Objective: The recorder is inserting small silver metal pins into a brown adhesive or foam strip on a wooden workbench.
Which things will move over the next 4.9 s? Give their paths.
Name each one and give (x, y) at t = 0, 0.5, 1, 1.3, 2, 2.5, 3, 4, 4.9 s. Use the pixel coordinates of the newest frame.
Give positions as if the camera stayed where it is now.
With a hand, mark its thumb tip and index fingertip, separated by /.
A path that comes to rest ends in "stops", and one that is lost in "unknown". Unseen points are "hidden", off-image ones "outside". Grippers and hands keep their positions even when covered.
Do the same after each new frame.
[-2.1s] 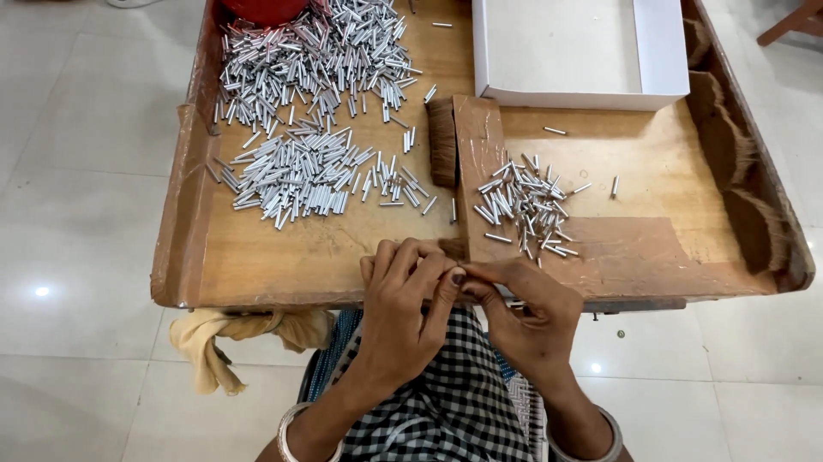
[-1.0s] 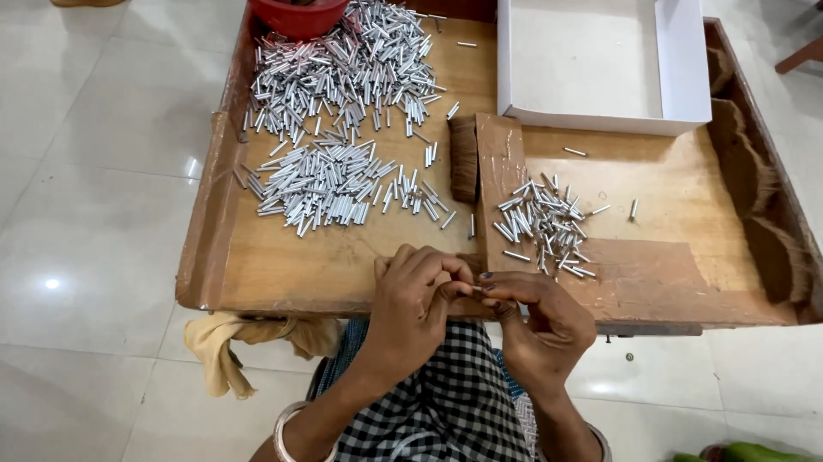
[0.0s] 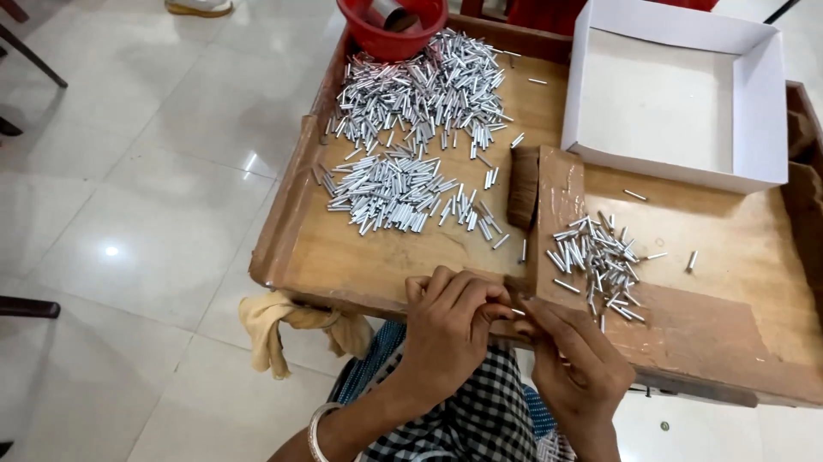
tuft of brown bristles: hidden hidden hidden hidden hidden (544, 318) (537, 326) (513, 329) (503, 319)
small silver tube: (518, 312) (524, 319) (529, 327) (524, 352) hidden hidden hidden hidden hidden
left hand: (505, 303)/(498, 294) (508, 313)/(505, 310) (511, 318)/(516, 316) (508, 333)/(511, 337) (509, 308)/(516, 279) (524, 305)/(536, 305) (515, 312)/(510, 315) (480, 321)/(486, 320) (484, 309)/(483, 310)
right hand: (532, 318)/(527, 299) (538, 323)/(540, 294) (541, 330)/(554, 317) (551, 348)/(547, 349) (523, 310)/(527, 299) (540, 323)/(555, 324) (567, 332)/(559, 318) (519, 335)/(525, 328) (526, 335)/(519, 314)

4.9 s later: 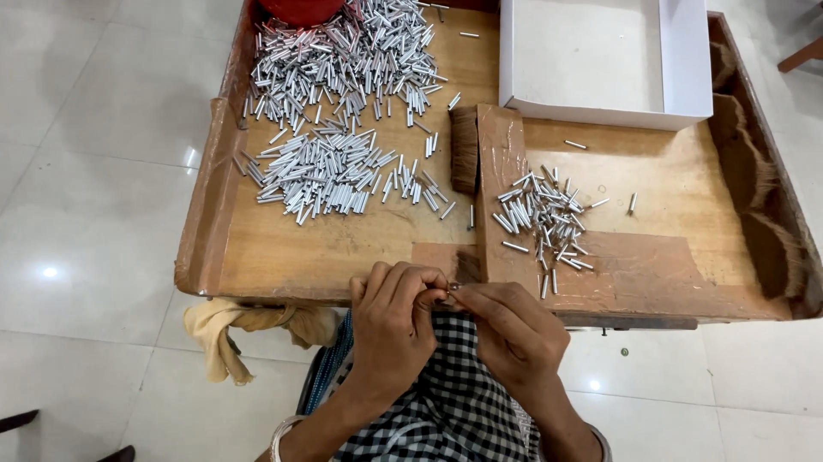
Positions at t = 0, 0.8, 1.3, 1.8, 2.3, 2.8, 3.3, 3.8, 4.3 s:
small silver tube: (449, 293) (471, 314) hidden hidden hidden hidden hidden hidden hidden
left hand: (435, 285)/(434, 286) (450, 302)/(452, 305) (459, 307)/(453, 252) (439, 258)/(465, 217) (405, 261)/(437, 214) (462, 284)/(459, 267) (470, 288)/(465, 281) (458, 295)/(460, 290) (359, 224)/(351, 224)
right hand: (480, 304)/(468, 285) (502, 316)/(493, 305) (501, 280)/(530, 231) (478, 291)/(480, 267) (477, 287)/(480, 267) (475, 285)/(483, 277) (497, 287)/(506, 272) (490, 286)/(481, 285) (502, 285)/(489, 277)

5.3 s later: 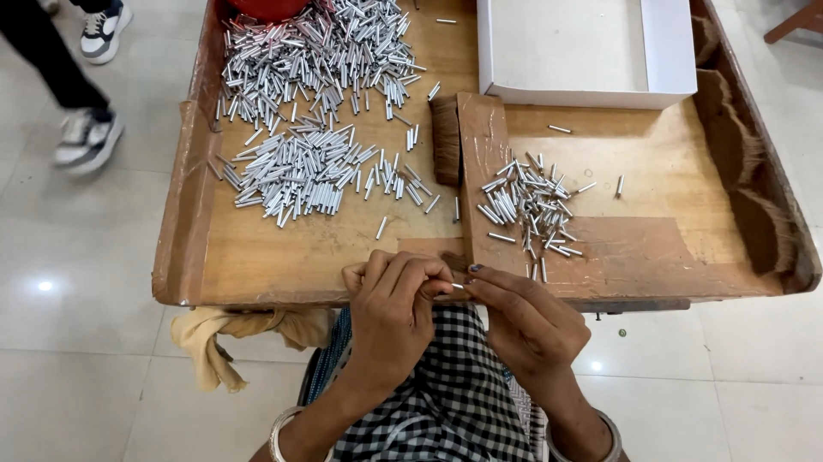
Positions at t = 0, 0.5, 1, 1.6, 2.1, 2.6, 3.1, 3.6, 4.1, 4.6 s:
small silver tube: (457, 286) (451, 282) (450, 280) (426, 280) (423, 293) (451, 306) (460, 311) (456, 320) hidden hidden
left hand: (440, 280)/(440, 276) (431, 278)/(430, 272) (437, 284)/(434, 276) (415, 281)/(416, 278) (401, 295)/(399, 293) (433, 299)/(441, 300) (439, 300)/(447, 310) (434, 313)/(444, 318) (421, 257)/(424, 210) (456, 226)/(452, 197)
right hand: (496, 281)/(487, 274) (474, 289)/(465, 267) (468, 282)/(465, 282) (448, 311)/(444, 303) (439, 289)/(438, 281) (480, 301)/(476, 293) (473, 310)/(471, 307) (475, 317)/(472, 314) (480, 271)/(488, 248) (467, 277)/(471, 273)

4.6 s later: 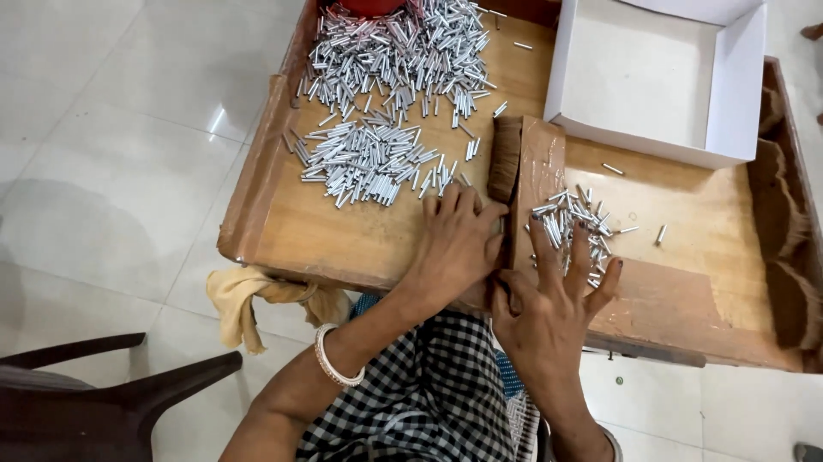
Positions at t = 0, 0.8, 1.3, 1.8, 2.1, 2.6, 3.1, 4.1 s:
large bundle of brown bristles: (504, 159) (494, 189) (494, 241) (491, 236) (498, 230) (483, 216) (494, 220) (491, 229)
left hand: (498, 236)/(499, 208) (464, 212)/(477, 176) (464, 235)/(479, 199) (480, 273)/(489, 229) (482, 269)/(490, 241) (463, 189)/(459, 151) (483, 213)/(483, 170) (474, 237)/(483, 195)
right hand: (501, 286)/(506, 283) (498, 226)/(498, 161) (499, 289)/(507, 242) (507, 267)/(499, 245) (519, 257)/(515, 244) (491, 193)/(494, 173) (508, 232)/(508, 209) (488, 305)/(489, 283)

